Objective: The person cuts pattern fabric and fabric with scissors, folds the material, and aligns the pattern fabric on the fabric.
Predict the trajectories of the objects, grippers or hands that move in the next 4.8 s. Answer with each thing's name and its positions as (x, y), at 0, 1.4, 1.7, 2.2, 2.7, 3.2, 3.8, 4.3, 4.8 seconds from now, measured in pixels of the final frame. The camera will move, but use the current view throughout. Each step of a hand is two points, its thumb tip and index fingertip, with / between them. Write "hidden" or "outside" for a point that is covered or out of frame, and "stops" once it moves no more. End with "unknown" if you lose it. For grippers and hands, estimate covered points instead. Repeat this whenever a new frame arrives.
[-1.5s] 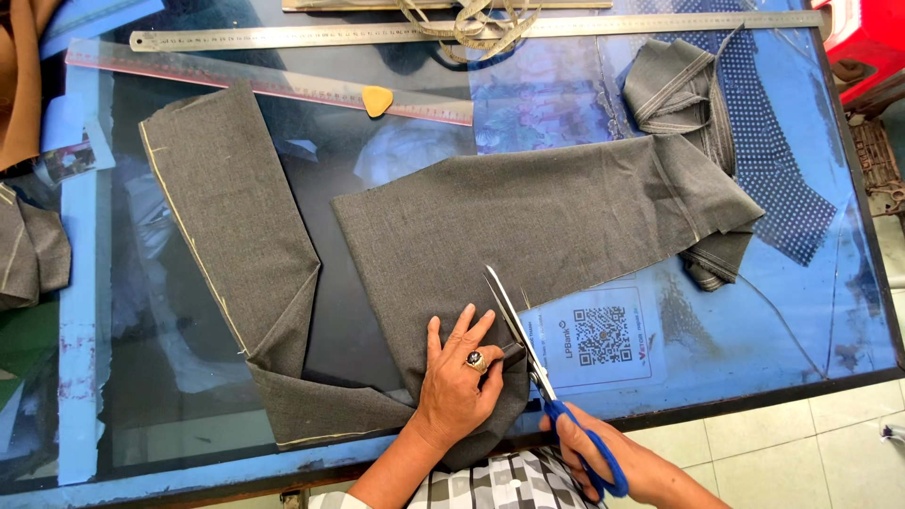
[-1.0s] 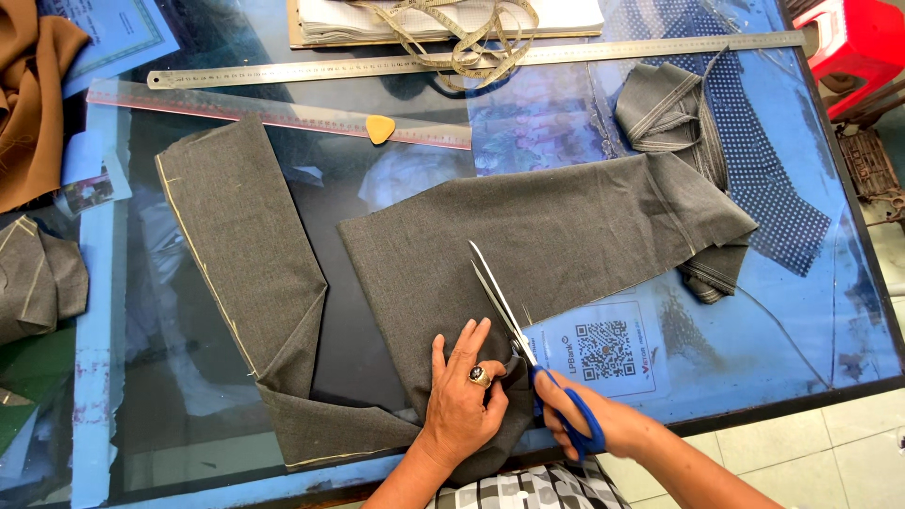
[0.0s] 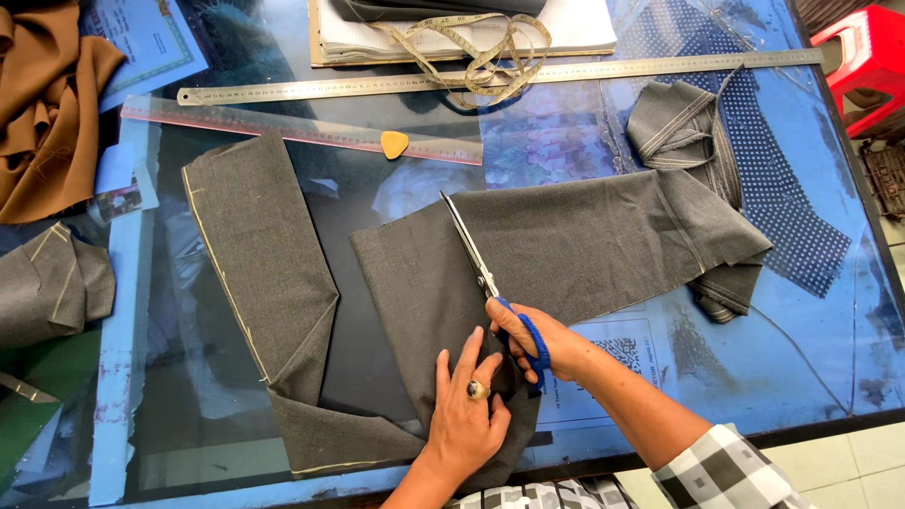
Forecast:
blue-handled tailor scissors: (491, 287) (448, 328) stops
wide gray fabric piece with selvedge tail: (608, 240) (582, 262) (505, 287) (454, 299) (511, 337) (526, 333) (490, 328) (554, 341) (550, 334)
left hand: (488, 401)/(495, 367) (372, 321)/(405, 298) (273, 389)/(279, 353) (251, 292)/(246, 287) (278, 322)/(257, 321) (329, 331)/(301, 364) (198, 328)/(185, 332) (458, 331)/(422, 301) (620, 401)/(615, 342)
right hand: (490, 298)/(494, 334) (714, 295)/(769, 259) (657, 330)/(649, 261) (615, 311)/(615, 266) (698, 304)/(725, 271) (714, 293)/(711, 276) (735, 256)/(740, 268) (644, 381)/(680, 394) (655, 344)/(668, 353)

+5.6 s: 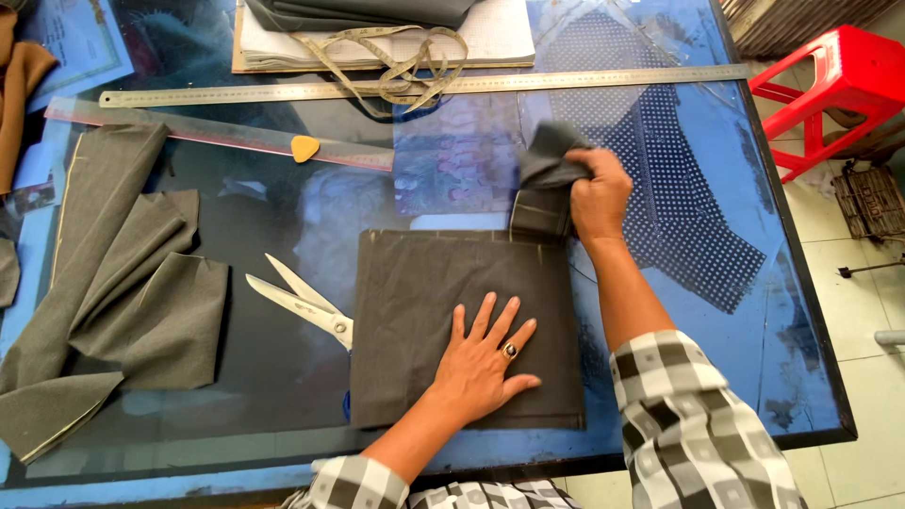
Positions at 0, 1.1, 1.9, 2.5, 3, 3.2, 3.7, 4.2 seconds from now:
blue-handled tailor scissors: (332, 324) (332, 324) (332, 324) (518, 226) (548, 230) stops
wide gray fabric piece with selvedge tail: (464, 318) (503, 322) outside outside hidden hidden hidden hidden
long gray fabric strip with chalked edge: (113, 297) (113, 297) (99, 305) (292, 382) (291, 421) (209, 347) (194, 377) (196, 391)
left hand: (537, 382)/(533, 321) (538, 447)/(516, 414) (209, 340)/(200, 338) (375, 453)/(369, 442) (272, 435)/(266, 411) (119, 388)/(121, 389) (266, 369)/(284, 342) (164, 428)/(170, 434)
right hand: (579, 191)/(554, 166) (548, 334)/(530, 334) (312, 314)/(310, 270) (514, 242)/(518, 214) (406, 325)/(402, 280) (420, 343)/(440, 298) (435, 347)/(432, 325) (484, 342)/(469, 339)

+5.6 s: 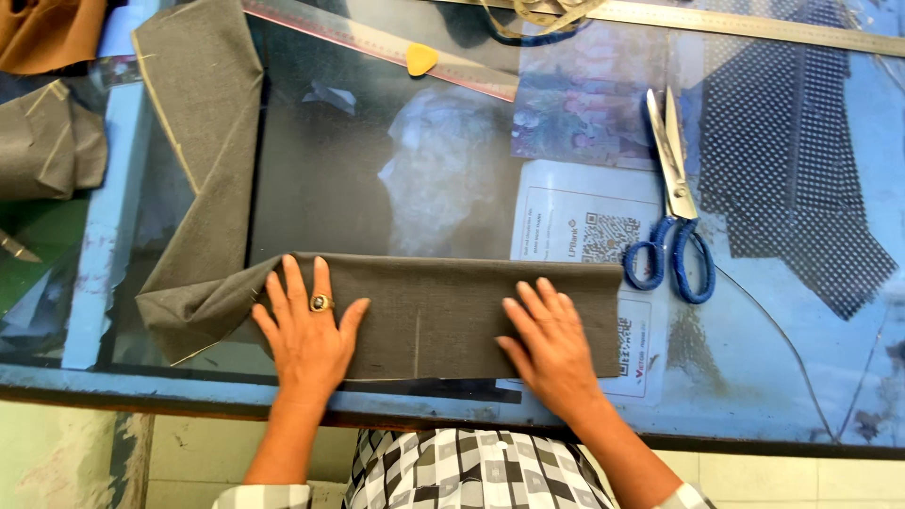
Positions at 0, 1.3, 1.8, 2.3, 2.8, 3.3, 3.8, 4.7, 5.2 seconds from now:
left hand: (362, 300)/(315, 262) (508, 357)/(495, 358) (510, 351)/(499, 355) (521, 334)/(516, 332) (462, 326)/(463, 300) (343, 264)/(313, 246) (342, 318)/(310, 254) (207, 349)/(202, 341) (5, 213)/(10, 197)
right hand: (508, 326)/(514, 297) (604, 351)/(602, 342) (601, 353)/(599, 344) (590, 380)/(568, 367) (528, 320)/(517, 305) (513, 282)/(514, 272) (486, 316)/(519, 266) (364, 350)/(358, 288) (299, 349)/(301, 299)

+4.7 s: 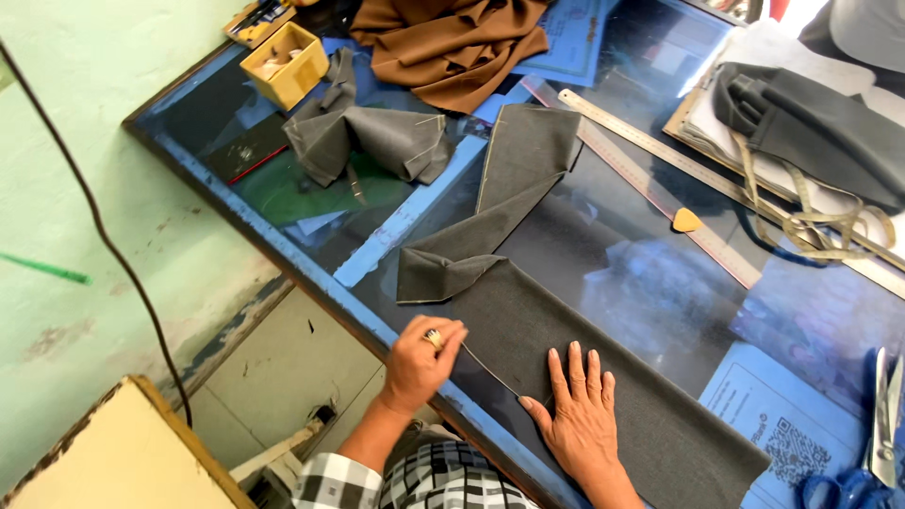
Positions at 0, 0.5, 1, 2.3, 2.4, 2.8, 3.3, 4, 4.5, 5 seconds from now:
gray trouser pattern fabric with chalk lines: (389, 141) (389, 141) (450, 191) (656, 385) (669, 387) (633, 390) (674, 374) (589, 354) (614, 369) (690, 433)
left hand: (466, 331)/(465, 324) (394, 180)/(401, 173) (427, 112)/(435, 111) (592, 392)/(588, 384) (589, 386)/(585, 381) (549, 384)/(548, 371) (583, 328)/(582, 312) (483, 316)/(467, 286) (671, 502)/(679, 494) (667, 437)/(684, 423)
right hand: (524, 404)/(552, 354) (496, 371)/(517, 336) (511, 338)/(528, 317) (661, 439)/(686, 441) (643, 426)/(654, 420) (600, 421)/(605, 417) (776, 455)/(774, 443) (713, 505)/(721, 497) (674, 466)/(662, 468) outside

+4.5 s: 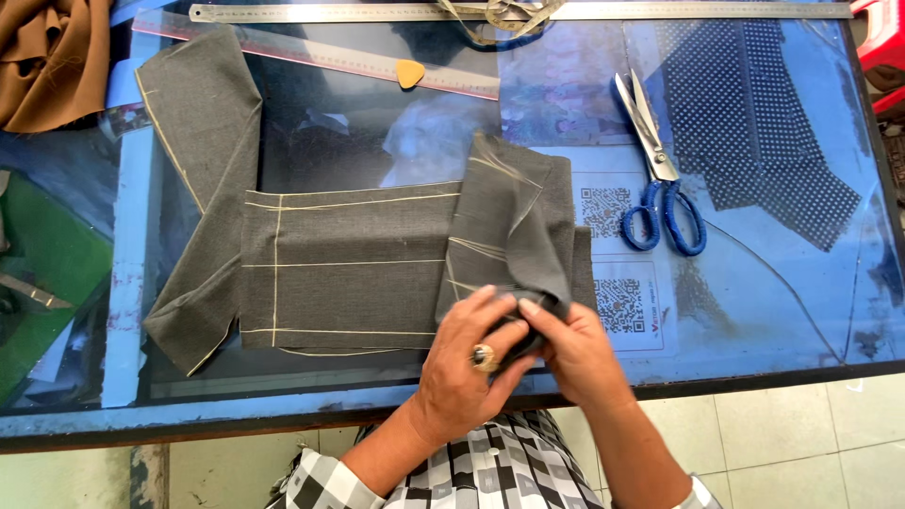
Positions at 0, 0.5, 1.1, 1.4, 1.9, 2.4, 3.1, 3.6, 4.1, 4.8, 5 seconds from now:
gray trouser pattern fabric with chalk lines: (438, 262) (534, 258) (352, 174) (374, 219) (368, 229) (364, 230) (370, 234) (366, 230) stops
left hand: (522, 352)/(525, 339) (505, 287)/(509, 266) (69, 153)/(67, 129) (233, 318)/(255, 270) (243, 304)/(261, 295) (249, 336)/(266, 293) (374, 308)/(370, 284) (314, 303)/(306, 290) (496, 311)/(497, 289) (557, 292)/(562, 269) (573, 306)/(582, 280)
right hand: (522, 307)/(517, 315) (749, 295)/(805, 329) (678, 191)/(662, 183) (581, 278)/(583, 270) (577, 288)/(603, 249) (577, 292)/(613, 255) (579, 301)/(609, 261) (580, 298)/(613, 262) (634, 300)/(641, 285) (619, 322)/(617, 317) (605, 328)/(606, 326)

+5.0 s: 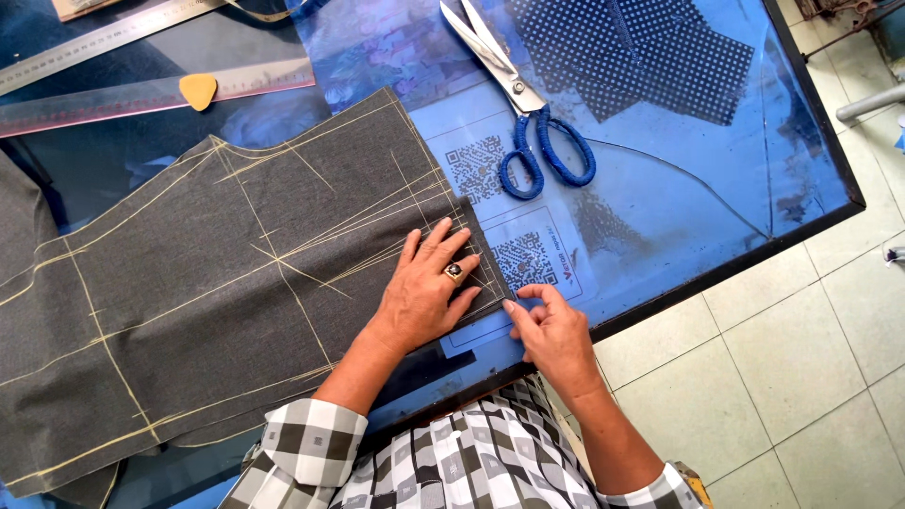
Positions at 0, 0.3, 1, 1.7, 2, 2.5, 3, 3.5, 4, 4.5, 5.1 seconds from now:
blue-handled tailor scissors: (522, 95) (522, 95) (522, 95) (522, 95) (529, 101) (607, 336) (548, 392) (539, 378) (548, 383) (531, 351) (529, 348)
left hand: (474, 289)/(473, 258) (483, 297)/(481, 262) (484, 297)/(484, 270) (456, 279)/(456, 259) (486, 293)/(479, 263) (488, 318)/(485, 320) (482, 325)/(483, 311) (491, 317)/(497, 314) stops
right hand: (510, 304)/(514, 297) (502, 301)/(508, 306) (497, 300)/(503, 305) (541, 182)/(553, 162) (559, 178)/(569, 120) (615, 372)/(613, 385) (580, 439)/(549, 433) (550, 426)/(543, 424) (559, 427)/(553, 442) (538, 397)/(536, 403) (536, 390)/(532, 394)

